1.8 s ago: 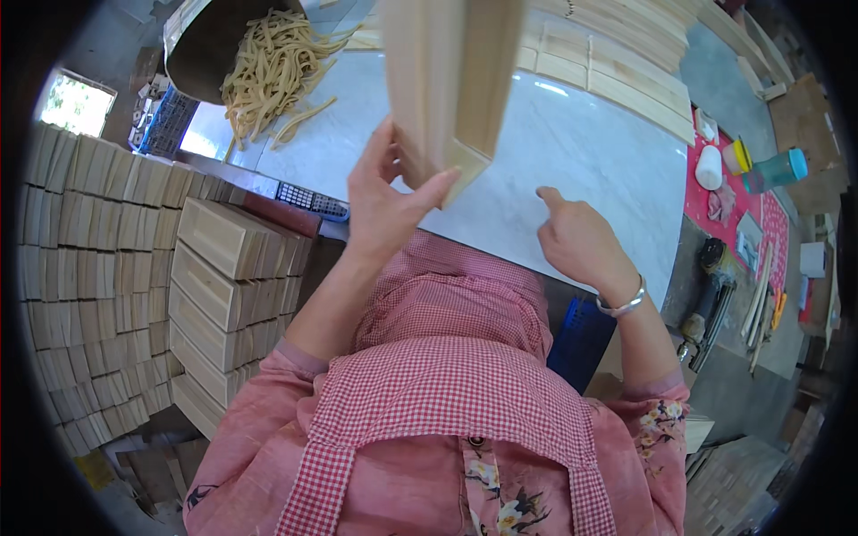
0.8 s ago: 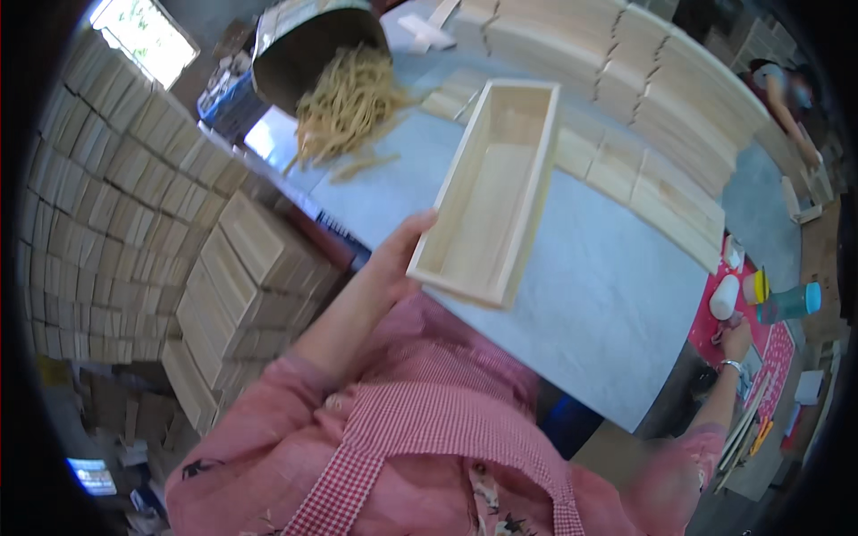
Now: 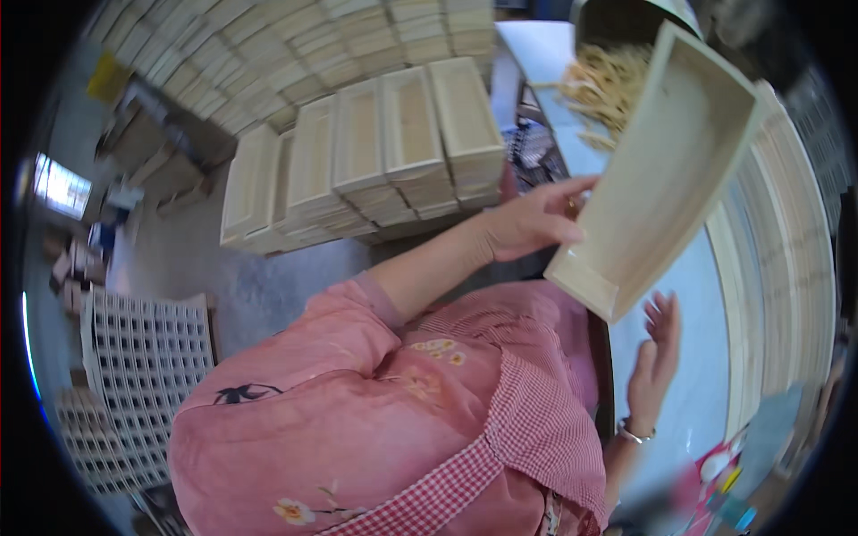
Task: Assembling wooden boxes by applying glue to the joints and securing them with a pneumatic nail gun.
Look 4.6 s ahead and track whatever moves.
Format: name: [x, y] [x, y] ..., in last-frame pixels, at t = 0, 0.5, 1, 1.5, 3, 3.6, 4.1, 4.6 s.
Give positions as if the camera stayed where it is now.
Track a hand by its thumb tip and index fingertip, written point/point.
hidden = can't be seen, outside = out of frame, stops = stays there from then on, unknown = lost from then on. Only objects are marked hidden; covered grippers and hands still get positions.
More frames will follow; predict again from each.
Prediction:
finished wooden box: [657, 174] [448, 98] [250, 148] [263, 163] hidden hidden hidden hidden
grooved wooden strip (box frame): [735, 335] [735, 335] [735, 335] [735, 335] [705, 290] [726, 325] [719, 342] [728, 341]
left hand: [572, 241]/[608, 187] [429, 232]/[439, 205] [261, 205]/[263, 190] [258, 211]/[263, 199] [631, 180]/[654, 177] [661, 151]/[666, 154] [645, 163]/[646, 164] [648, 214]/[671, 212]
right hand: [642, 341]/[672, 302] [473, 213]/[494, 159] [505, 234]/[521, 189] [509, 252]/[526, 214] [709, 411]/[723, 397] [724, 408]/[726, 406] [704, 422]/[707, 414] [694, 407]/[698, 395]

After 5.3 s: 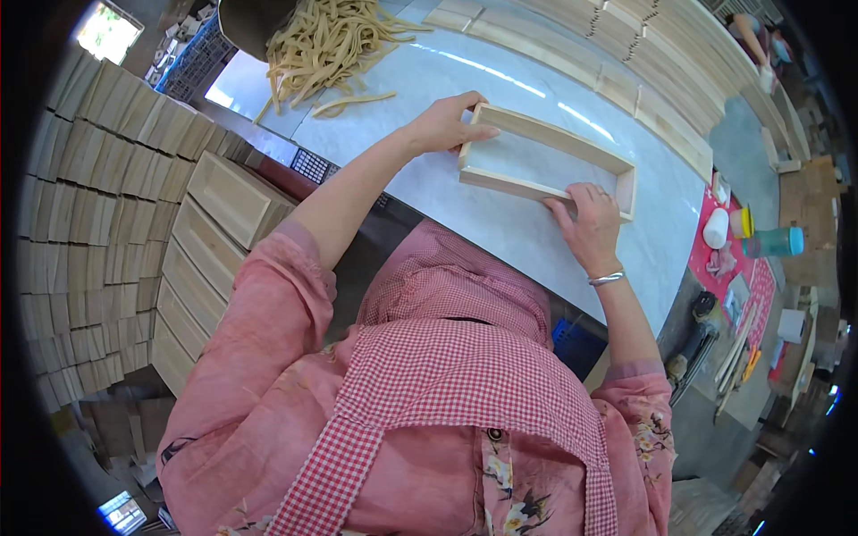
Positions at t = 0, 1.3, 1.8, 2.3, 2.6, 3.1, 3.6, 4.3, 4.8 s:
grooved wooden strip (box frame): [547, 163] [522, 144] [509, 135] [483, 131] [500, 149] [511, 157] [540, 167] [551, 174] [549, 167]
tan rubber band: [353, 102] [353, 102] [353, 102] [426, 76] [453, 89] [498, 113] [523, 179] [540, 206] [537, 192]
left hand: [493, 132]/[488, 115] [470, 176]/[484, 109] [476, 190]/[488, 149] [478, 183]/[489, 123] [473, 189]/[484, 119] [470, 193]/[486, 125] [466, 185]/[478, 119] [455, 179]/[469, 118] [464, 142]/[471, 140]
right hand: [550, 200]/[568, 198] [484, 199]/[474, 156] [405, 104]/[397, 87] [475, 71]/[478, 68] [534, 88]/[539, 91] [497, 144]/[511, 147] [547, 238]/[545, 232] [620, 234]/[629, 203] [624, 232]/[632, 205]

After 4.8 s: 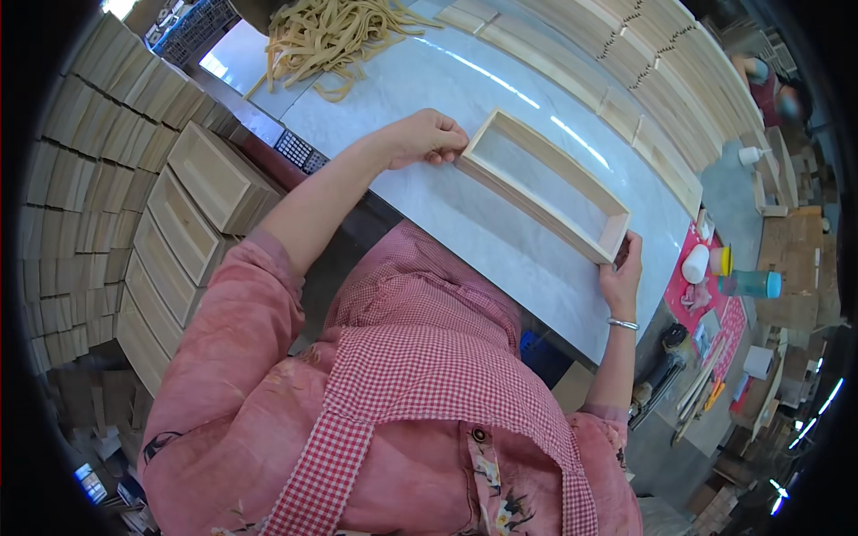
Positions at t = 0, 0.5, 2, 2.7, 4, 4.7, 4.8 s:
white glue bottle with red nozzle: [696, 263] [696, 263] [616, 243] [618, 230] [598, 200] [559, 190] [561, 187]
pink rag: [696, 295] [696, 295] [689, 299] [709, 272] [694, 290] stops
left hand: [459, 148]/[466, 147] [452, 157]/[453, 160] [656, 280]/[653, 247] [640, 259]/[654, 235] [533, 256]/[556, 222] [528, 263]/[540, 239] [528, 263]/[539, 239]
right hand: [605, 257]/[617, 232] [600, 259]/[615, 236] [683, 282]/[694, 279] [713, 269]/[718, 261] [611, 204]/[633, 188] [572, 182]/[588, 167] [574, 182]/[589, 167]

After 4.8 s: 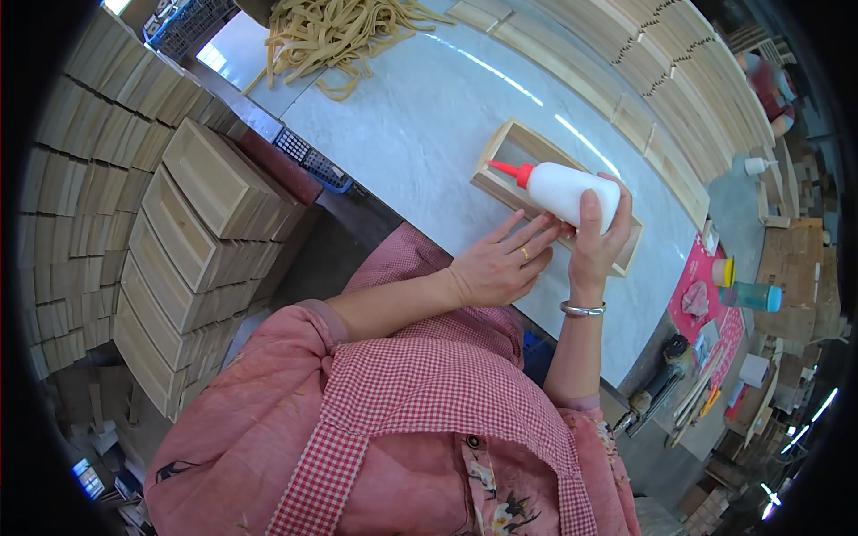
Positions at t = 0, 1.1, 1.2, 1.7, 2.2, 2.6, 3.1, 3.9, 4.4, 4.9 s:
white glue bottle with red nozzle: [568, 193] [579, 197] [579, 197] [563, 199] [574, 170] [587, 165] [634, 216] [668, 276] [654, 313] [558, 212]
right hand: [588, 196]/[602, 180] [592, 199]/[612, 180] [593, 199]/[612, 179] [573, 203]/[599, 178] [573, 175]/[606, 157] [587, 167]/[621, 155] [637, 218]/[666, 212] [676, 281]/[697, 282] [662, 320]/[683, 315] [565, 221]/[596, 207]

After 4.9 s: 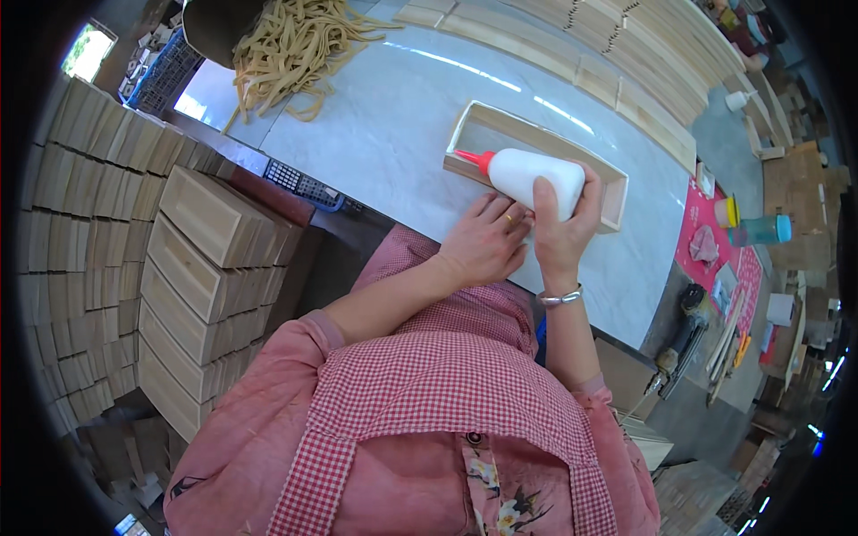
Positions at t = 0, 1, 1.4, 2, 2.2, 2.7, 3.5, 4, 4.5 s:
white glue bottle with red nozzle: [534, 180] [652, 264] [661, 262] [702, 228] [713, 218] [709, 215] [703, 212] stops
flat wooden base panel: hidden hidden hidden hidden hidden hidden [655, 467] [650, 443] [652, 454]
left hand: [523, 246]/[531, 217] [518, 244]/[523, 216] [515, 243]/[521, 216] [509, 245]/[515, 220] [502, 248]/[511, 223] [632, 262]/[626, 253] [572, 336]/[623, 280] [509, 177]/[538, 162] [530, 216]/[561, 197]
right hand: [539, 184]/[568, 165] [660, 267]/[679, 260] [670, 265]/[688, 260] [706, 230]/[715, 238] [712, 218]/[724, 234] [711, 200]/[715, 205] [718, 342]/[728, 354] [641, 431]/[636, 449] [666, 439]/[663, 451]

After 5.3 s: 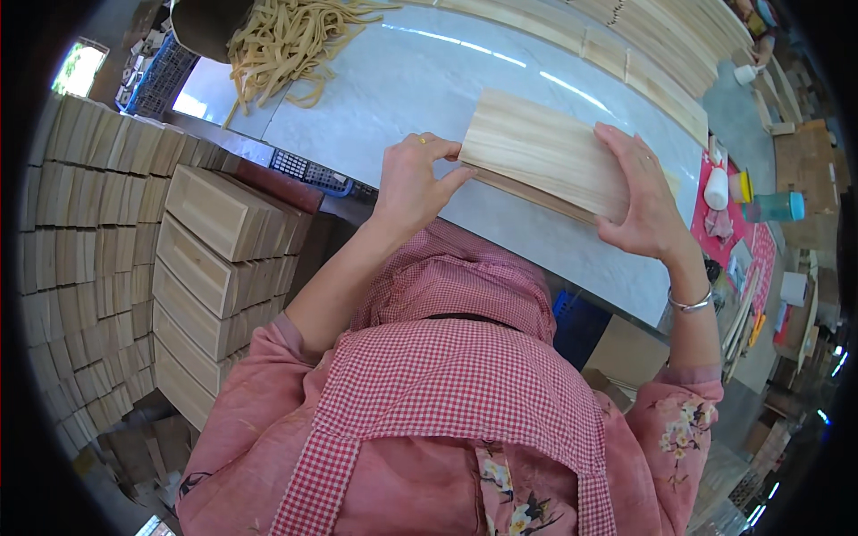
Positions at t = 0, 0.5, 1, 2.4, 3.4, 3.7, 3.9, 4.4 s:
grooved wooden strip (box frame): [534, 196] [530, 193] [527, 196] [565, 208] [513, 180] [501, 181] [504, 182] [499, 171]
flat wooden base panel: [547, 151] [548, 156] [552, 160] [581, 173] [569, 168] stops
left hand: [464, 172]/[459, 152] [461, 168]/[455, 153] [459, 170]/[455, 160] [454, 164]/[453, 144] [595, 225]/[605, 200] stops
right hand: [607, 212]/[600, 133] [598, 210]/[589, 140] [584, 210]/[574, 139] [632, 234]/[632, 227] [631, 195]/[636, 190] [625, 245]/[631, 236] [623, 246]/[628, 239] [626, 243]/[628, 246]

